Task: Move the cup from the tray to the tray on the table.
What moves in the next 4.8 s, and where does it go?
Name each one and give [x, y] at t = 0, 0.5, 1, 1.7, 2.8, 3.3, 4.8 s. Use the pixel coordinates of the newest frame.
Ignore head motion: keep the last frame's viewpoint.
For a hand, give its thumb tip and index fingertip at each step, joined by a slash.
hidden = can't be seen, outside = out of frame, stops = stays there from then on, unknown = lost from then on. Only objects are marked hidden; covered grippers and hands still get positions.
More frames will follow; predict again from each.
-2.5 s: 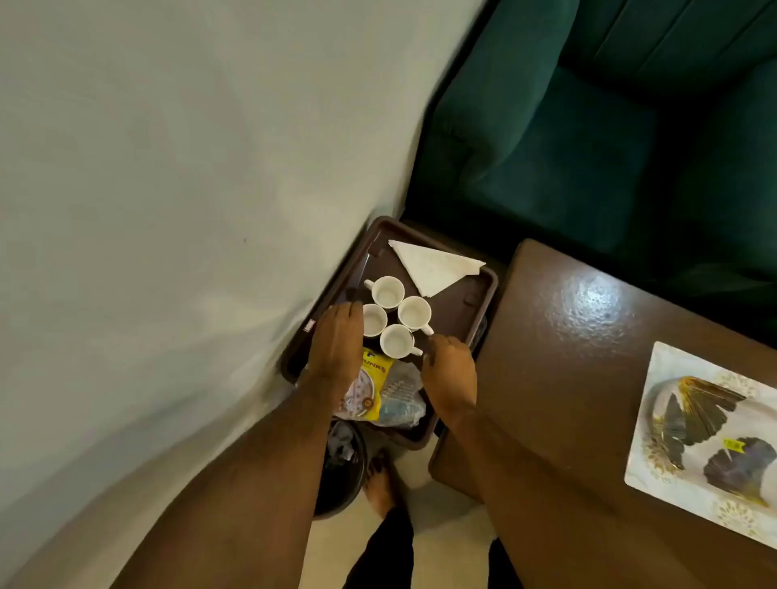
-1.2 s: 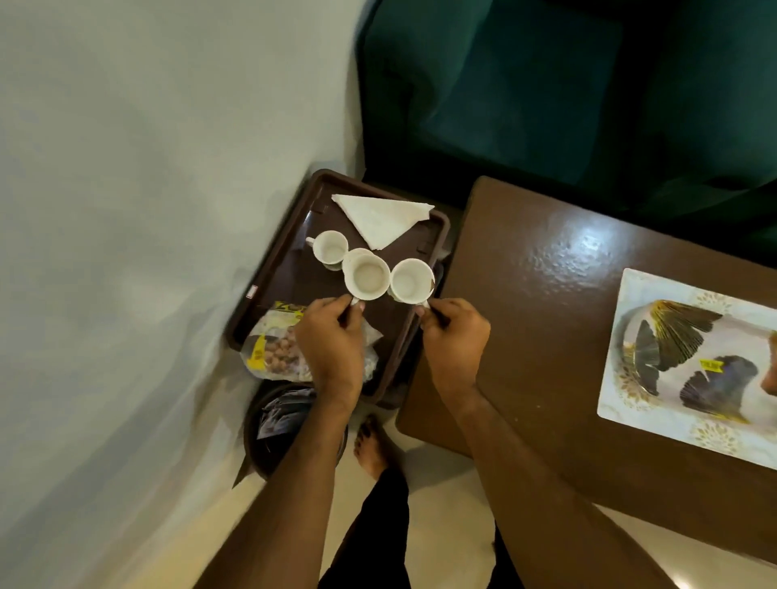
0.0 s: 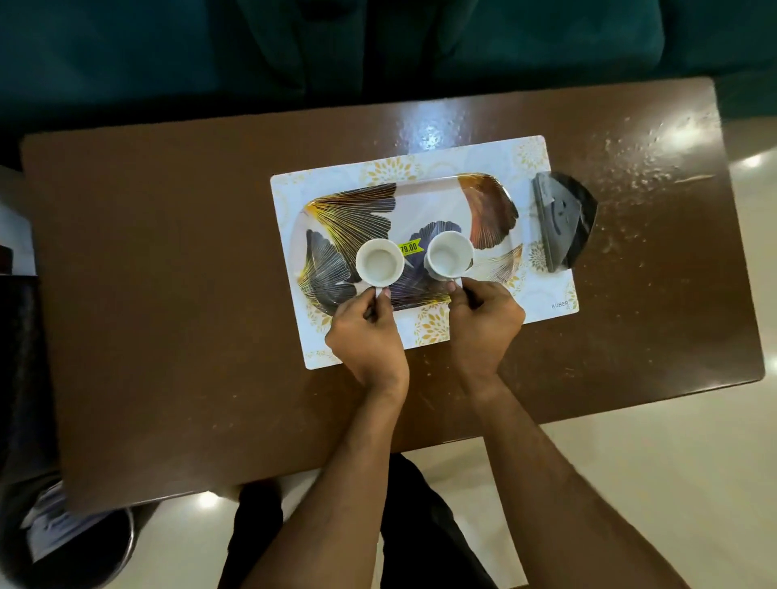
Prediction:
white cup: [380, 262] [389, 268] [391, 271] stops
white cup: outside outside outside outside outside outside [42, 232]
white cup: outside outside outside outside outside outside [146, 209]
left hand: [380, 291]/[374, 286] [399, 291]/[393, 293] [401, 293]/[395, 296] [401, 294]/[393, 297] outside outside [69, 263]/[63, 254]
right hand: [455, 284]/[458, 279] [454, 287]/[457, 281] [452, 286]/[455, 282] [451, 286]/[458, 281] outside outside [166, 238]/[170, 231]

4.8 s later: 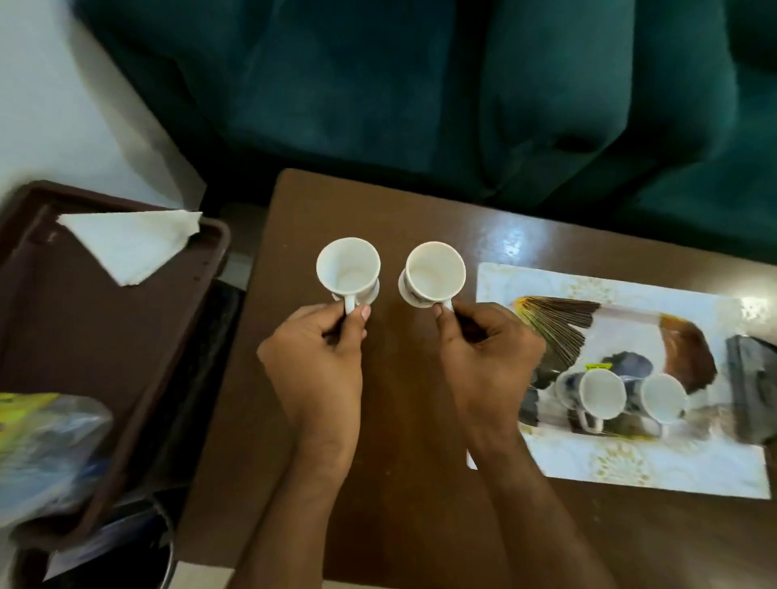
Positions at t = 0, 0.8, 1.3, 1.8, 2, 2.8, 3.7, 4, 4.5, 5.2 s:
white cup: [348, 268] [591, 305] [592, 329] [598, 334] [595, 334] stops
white cup: [433, 273] [659, 315] [654, 332] [668, 336] [663, 336] [658, 347] stops
left hand: [361, 304]/[354, 293] [595, 335]/[585, 353] [583, 346]/[580, 349] [589, 316]/[579, 326] [597, 333]/[591, 327] [594, 319]/[598, 307] [592, 344]/[581, 341] [582, 389]/[589, 378] [587, 380]/[593, 371] [512, 368]/[487, 334]
right hand: [442, 305]/[447, 300] [652, 342]/[653, 347] [662, 355]/[667, 352] [695, 331]/[710, 340] [671, 341]/[682, 345] [676, 333]/[667, 317] [688, 353]/[697, 350] [677, 394]/[679, 380] [681, 397]/[677, 383] [546, 363]/[567, 323]

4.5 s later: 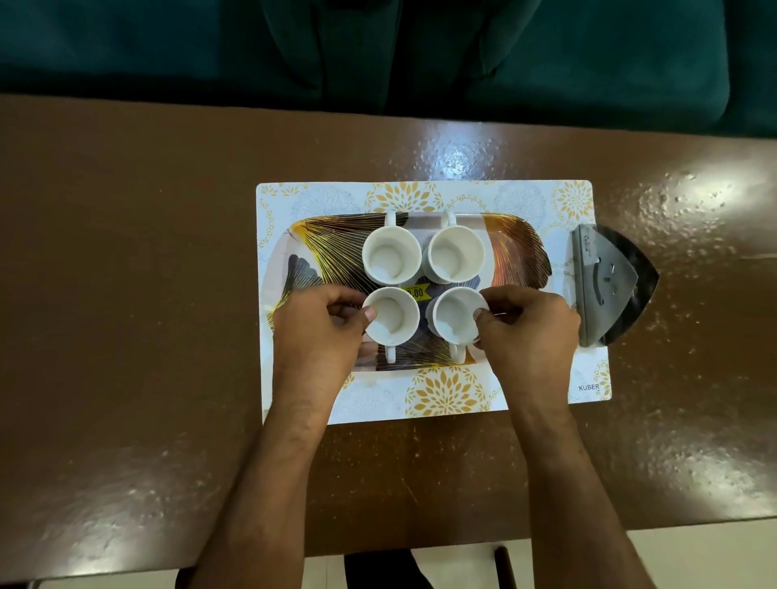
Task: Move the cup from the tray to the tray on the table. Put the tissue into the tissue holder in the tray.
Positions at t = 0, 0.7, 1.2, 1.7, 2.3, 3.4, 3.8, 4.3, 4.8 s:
folded white tissues: hidden outside outside outside outside outside outside outside [250, 212]
left hand: [369, 309]/[369, 297] [212, 314]/[195, 275] outside outside outside outside outside outside [96, 125]/[166, 160]
right hand: [481, 309]/[481, 293] [260, 300]/[292, 243] outside outside outside outside outside [7, 288]/outside [250, 239]/[266, 225]

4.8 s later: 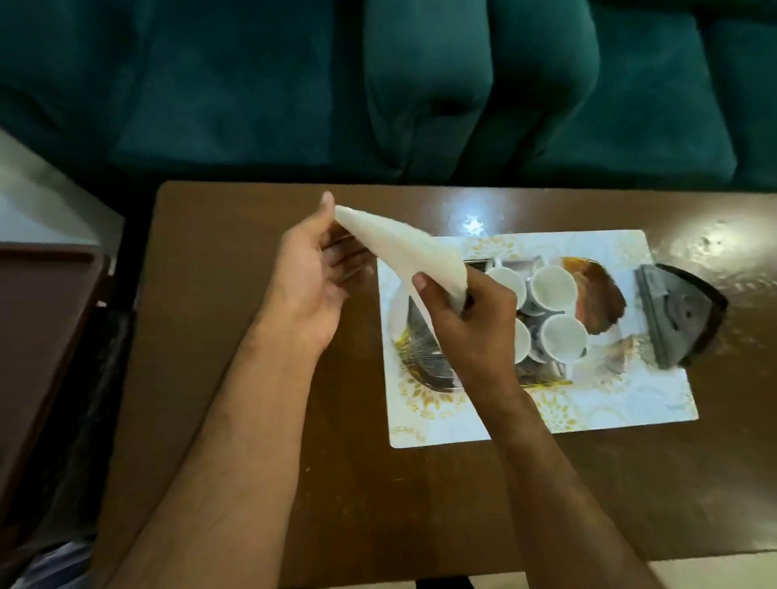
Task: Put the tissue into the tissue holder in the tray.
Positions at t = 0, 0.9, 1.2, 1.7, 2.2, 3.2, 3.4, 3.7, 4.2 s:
folded white tissues: [419, 257] [769, 298] [760, 297] [726, 299] [726, 299] [720, 300] [719, 302] [719, 308] [719, 308]
left hand: [335, 201]/[365, 223] [703, 295]/[735, 244] [681, 279]/[738, 271] [663, 260]/[705, 268] [672, 263]/[701, 262] [667, 279]/[710, 281] [667, 280]/[708, 280] [677, 278]/[687, 254] [490, 275]/[467, 227]
right hand: [423, 277]/[431, 267] [740, 320]/outside [749, 317]/outside [734, 317]/[755, 305] [738, 319]/[745, 312] [720, 316]/[738, 312] [720, 317]/[735, 312] [736, 308]/[770, 298] [507, 289]/[554, 243]

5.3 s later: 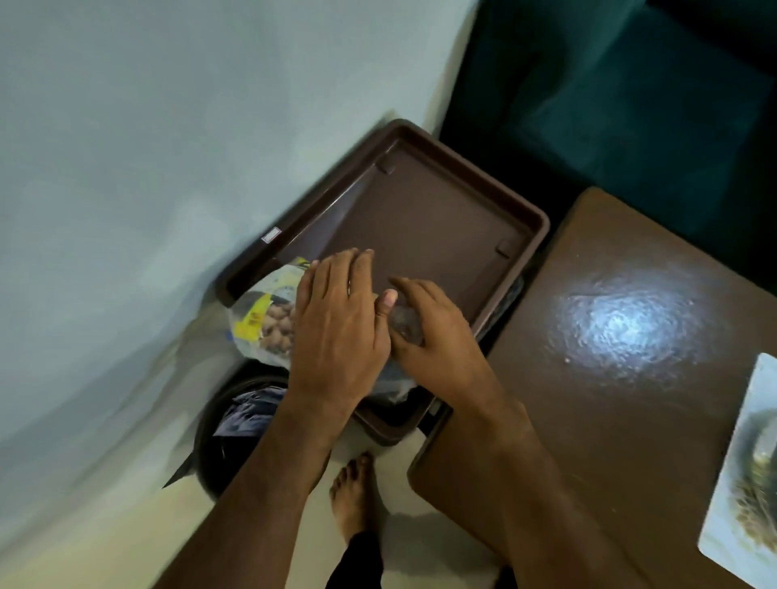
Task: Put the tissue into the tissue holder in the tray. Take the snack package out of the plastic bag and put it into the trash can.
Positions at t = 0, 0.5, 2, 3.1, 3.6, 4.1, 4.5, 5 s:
clear plastic zip bag: [282, 322] [381, 329] [370, 212] [423, 252] [485, 216] [496, 222] [507, 228] [496, 248]
yellow snack packets: [274, 316] [361, 283] [407, 224] [448, 287] [495, 264] [472, 252] [408, 298] [464, 282]
left hand: [385, 285]/[362, 256] [375, 270]/[359, 243] [369, 227]/[374, 233] [354, 249]/[349, 251] [545, 314]/[490, 228] [450, 254]/[448, 231] [529, 270]/[538, 224] [465, 273]/[423, 230]
right hand: [382, 324]/[393, 277] [409, 295]/[407, 282] [418, 271]/[429, 239] [479, 229]/[484, 232] [496, 194]/[522, 211] [528, 204]/[526, 205] [487, 241]/[489, 231] [502, 248]/[514, 256]

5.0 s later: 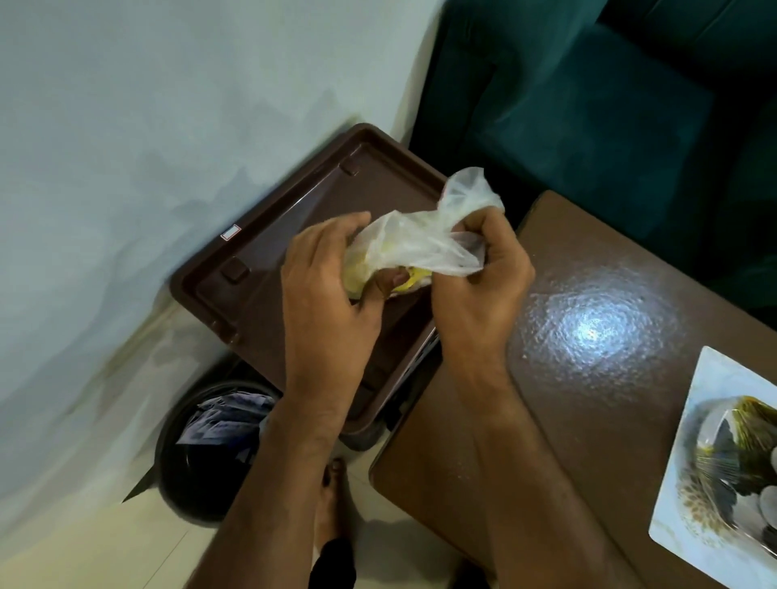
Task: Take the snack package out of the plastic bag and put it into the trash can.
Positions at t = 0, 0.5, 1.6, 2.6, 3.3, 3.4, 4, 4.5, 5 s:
clear plastic zip bag: [419, 238] [437, 201] [357, 219] [334, 228] [293, 264] [264, 278] [130, 405] [201, 446] [212, 448]
yellow snack packets: [395, 273] [412, 276] [401, 303] stops
left hand: [401, 267]/[360, 224] [361, 228]/[360, 217] [262, 188]/[278, 185] [289, 216]/[336, 211] [274, 287]/[271, 274] [257, 294]/[253, 282] [138, 414]/[132, 413] [187, 443]/[191, 456] [201, 456]/[196, 451]
right hand: [436, 241]/[446, 248] [461, 217]/[484, 198] [381, 279]/[416, 171] [325, 256]/[350, 204] [312, 287]/[309, 243] [291, 295]/[273, 263] [169, 430]/[147, 399] [209, 442]/[211, 423] [220, 450]/[218, 432]

